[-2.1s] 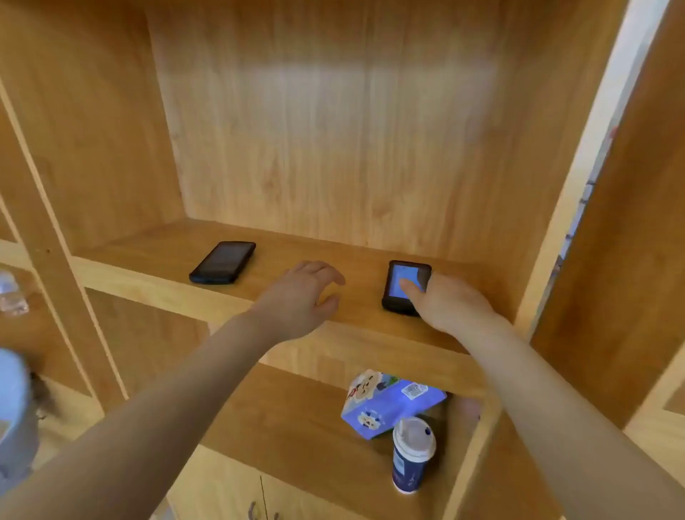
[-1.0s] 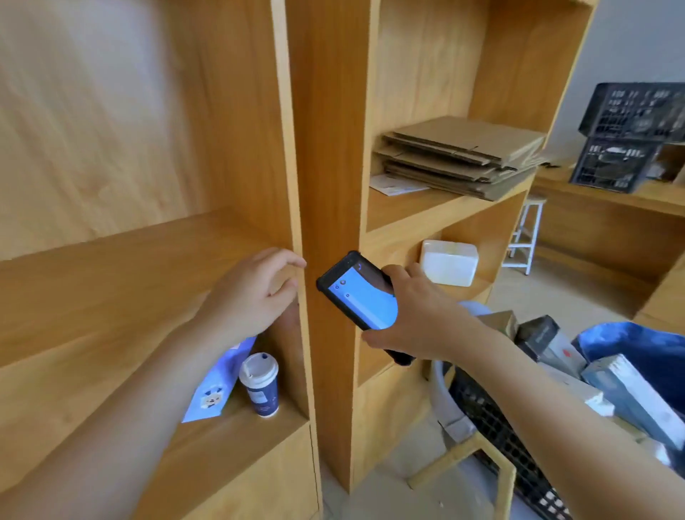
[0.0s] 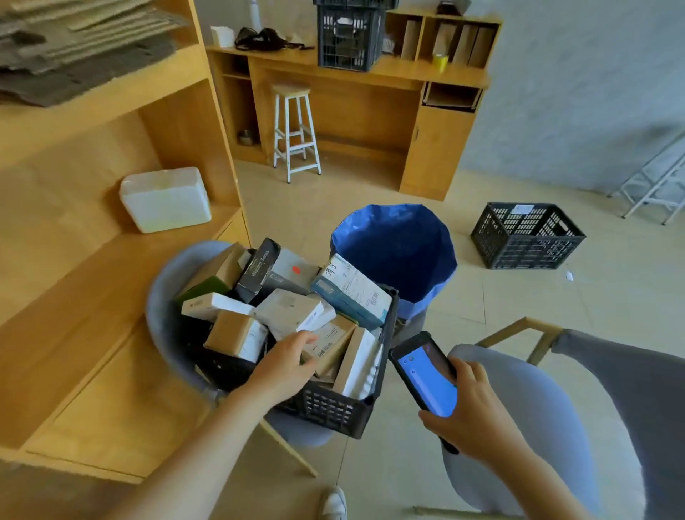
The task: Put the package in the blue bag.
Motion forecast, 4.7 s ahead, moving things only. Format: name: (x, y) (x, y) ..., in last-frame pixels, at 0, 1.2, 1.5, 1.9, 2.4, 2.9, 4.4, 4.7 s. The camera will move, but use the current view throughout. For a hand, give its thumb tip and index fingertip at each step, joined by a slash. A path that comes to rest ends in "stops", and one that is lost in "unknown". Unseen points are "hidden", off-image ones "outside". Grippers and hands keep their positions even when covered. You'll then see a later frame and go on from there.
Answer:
black phone with lit blue screen: (430, 386) (413, 244) (403, 240) (386, 249) (381, 257) (407, 249) (396, 283) (395, 287)
long teal box with white label: (351, 291) (357, 279) (344, 260) (311, 242) (308, 240) (330, 243) (381, 318) (381, 317)
left hand: (317, 355)/(319, 336) (345, 270)/(316, 267) (318, 233)/(294, 238) (281, 222)/(255, 223) (279, 220)/(249, 221) (294, 224)/(278, 225) (369, 311)/(360, 317) (369, 314)/(362, 317)
right hand: (419, 408)/(445, 360) (414, 252)/(409, 237) (407, 249)/(396, 235) (393, 256)/(384, 245) (389, 264)/(378, 253) (410, 257)/(410, 250) (393, 286)/(402, 287) (392, 289)/(401, 291)

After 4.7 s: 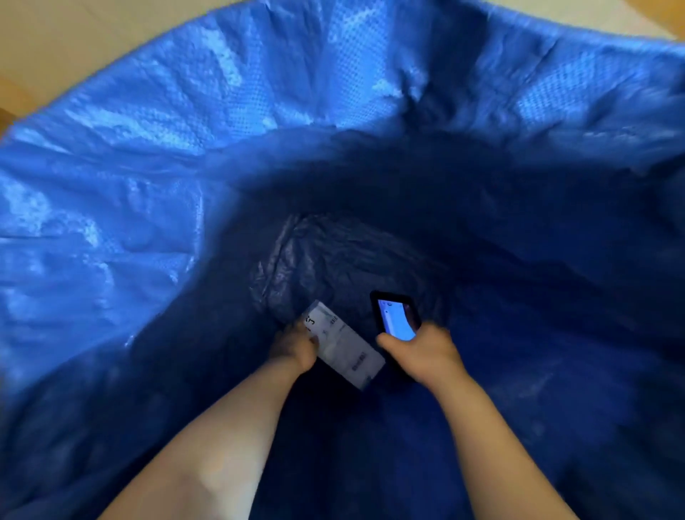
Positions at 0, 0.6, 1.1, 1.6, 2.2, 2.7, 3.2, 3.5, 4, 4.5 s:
black phone with lit blue screen: (398, 323) (521, 483) hidden hidden hidden hidden hidden hidden hidden hidden
left hand: (314, 334)/(305, 323) (239, 386)/(238, 295) unknown
right hand: (380, 336)/(411, 336) outside/(523, 492) unknown

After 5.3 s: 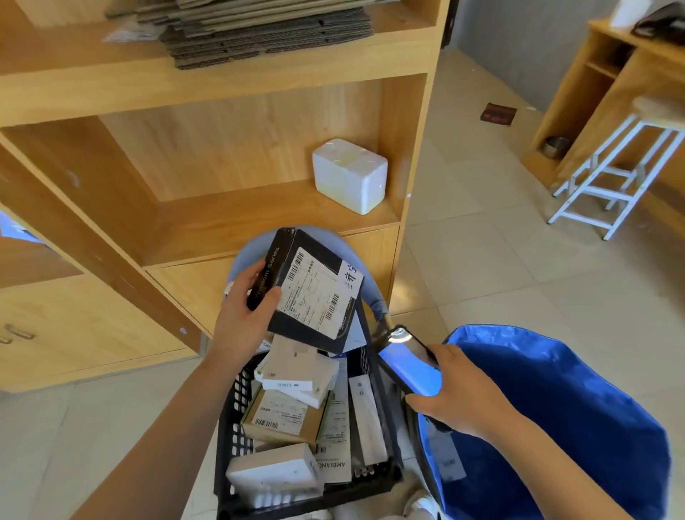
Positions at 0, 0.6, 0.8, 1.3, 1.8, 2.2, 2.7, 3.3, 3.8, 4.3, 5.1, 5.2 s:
black phone with lit blue screen: (413, 370) (602, 460) (586, 467) (537, 454) (526, 457) (547, 445) (560, 416) (427, 383) (370, 370) (368, 338) (370, 325) (362, 329)
black Wisdom Series box: (308, 291) (493, 365) (504, 405) (482, 420) (475, 430) stops
brown and green cardboard box: (292, 268) (292, 268) (292, 268) (292, 268) (292, 268) (292, 268) (292, 268) (292, 268) (292, 268) (292, 266) (277, 256) (274, 265)
left hand: (274, 285)/(267, 261) (490, 343)/(481, 320) (505, 375)/(500, 359) (479, 390)/(475, 385) (474, 406)/(468, 395) (493, 397)/(494, 387) (491, 362)/(505, 350) (323, 363)/(324, 337) (287, 375)/(289, 365) (285, 288)/(279, 250) (258, 260)/(243, 232) (251, 269)/(240, 240)
right hand: (406, 393)/(419, 351) (588, 469)/(609, 474) (573, 468)/(594, 478) (524, 448)/(542, 465) (515, 452)/(534, 459) (534, 442)/(554, 457) (550, 423)/(572, 428) (413, 397)/(432, 398) (356, 385)/(378, 375) (354, 351)/(377, 341) (356, 342)/(376, 327) (350, 347)/(369, 331)

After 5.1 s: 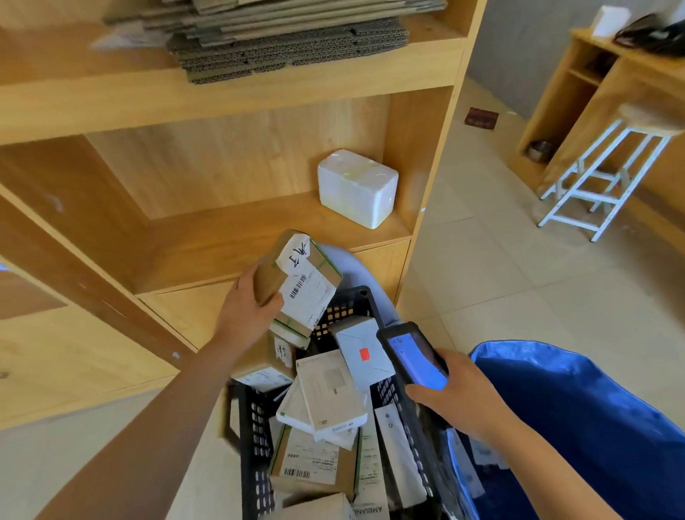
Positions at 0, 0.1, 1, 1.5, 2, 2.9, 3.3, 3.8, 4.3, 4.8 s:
black phone with lit blue screen: (418, 366) (412, 372) (398, 434) (527, 454) (656, 506) (517, 435) (514, 430) (571, 436) (550, 423) (442, 432)
brown and green cardboard box: (299, 285) (298, 297) (328, 369) (421, 379) (535, 422) (468, 398) stops
left hand: (280, 293)/(260, 262) (275, 305)/(260, 272) (292, 361)/(287, 366) (389, 357)/(387, 344) (521, 395)/(514, 400) (451, 394)/(457, 408) (461, 406)/(456, 404) (505, 411)/(500, 397) (479, 402)/(476, 379) (319, 449)/(306, 413)
right hand: (406, 388)/(423, 367) (402, 396)/(418, 373) (397, 466)/(401, 402) (521, 478)/(532, 438) (647, 517)/(658, 509) (510, 436)/(515, 446) (506, 432)/(517, 435) (563, 441)/(578, 443) (543, 442)/(555, 432) (430, 452)/(447, 440)

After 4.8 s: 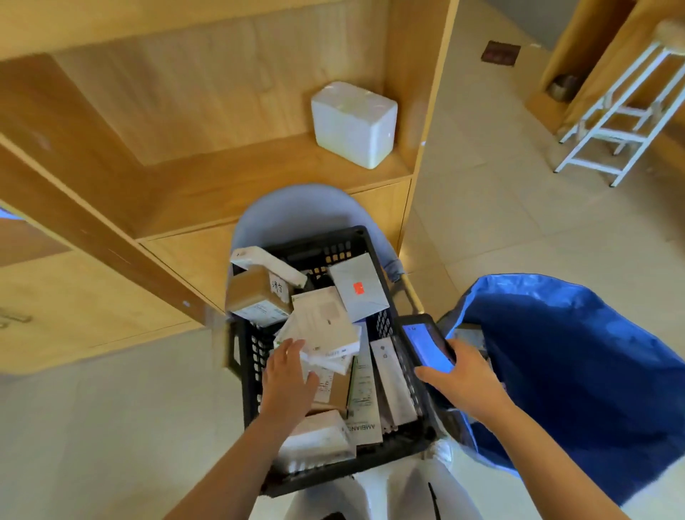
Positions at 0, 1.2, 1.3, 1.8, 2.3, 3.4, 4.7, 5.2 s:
black phone with lit blue screen: (428, 353) (383, 360) (376, 361) (337, 362) (340, 369) (389, 365) (639, 410) (593, 391)
brown and green cardboard box: (324, 387) (297, 384) (284, 388) (232, 345) (255, 324) (284, 293) (524, 337) (515, 381)
left hand: (312, 372)/(300, 341) (276, 371)/(266, 363) (266, 374)/(257, 362) (208, 340)/(196, 313) (230, 338)/(218, 300) (259, 304)/(242, 266) (510, 312)/(501, 298) (511, 355)/(501, 351)
right hand: (416, 370)/(433, 360) (371, 381)/(391, 363) (365, 383)/(383, 364) (324, 377)/(344, 370) (326, 378)/(345, 382) (380, 365)/(379, 377) (624, 412)/(647, 421) (581, 393)/(597, 407)

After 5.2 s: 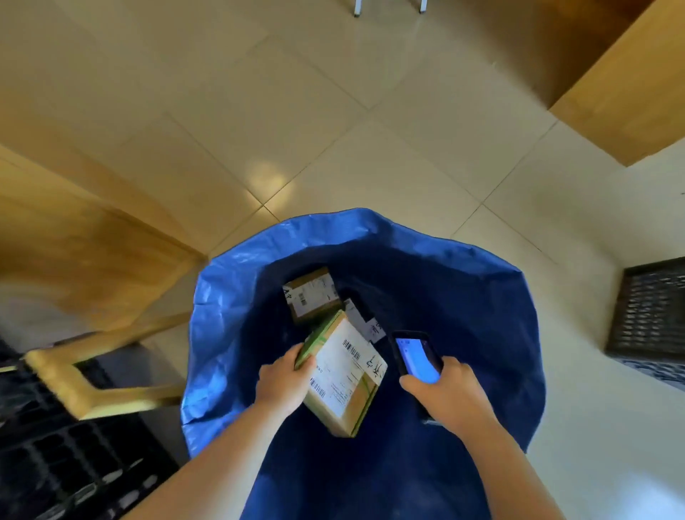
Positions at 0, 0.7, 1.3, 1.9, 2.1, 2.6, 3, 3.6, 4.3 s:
black phone with lit blue screen: (418, 363) (390, 345) (401, 348) (304, 481) outside outside outside outside outside
brown and green cardboard box: (341, 372) (379, 384) (387, 381) stops
left hand: (312, 356)/(308, 344) (367, 369)/(367, 351) (349, 340)/(346, 321) (173, 485)/(179, 419) outside outside outside outside outside
right hand: (401, 382)/(430, 382) (379, 347)/(396, 350) (386, 356)/(413, 356) outside/(324, 484) outside outside outside outside outside

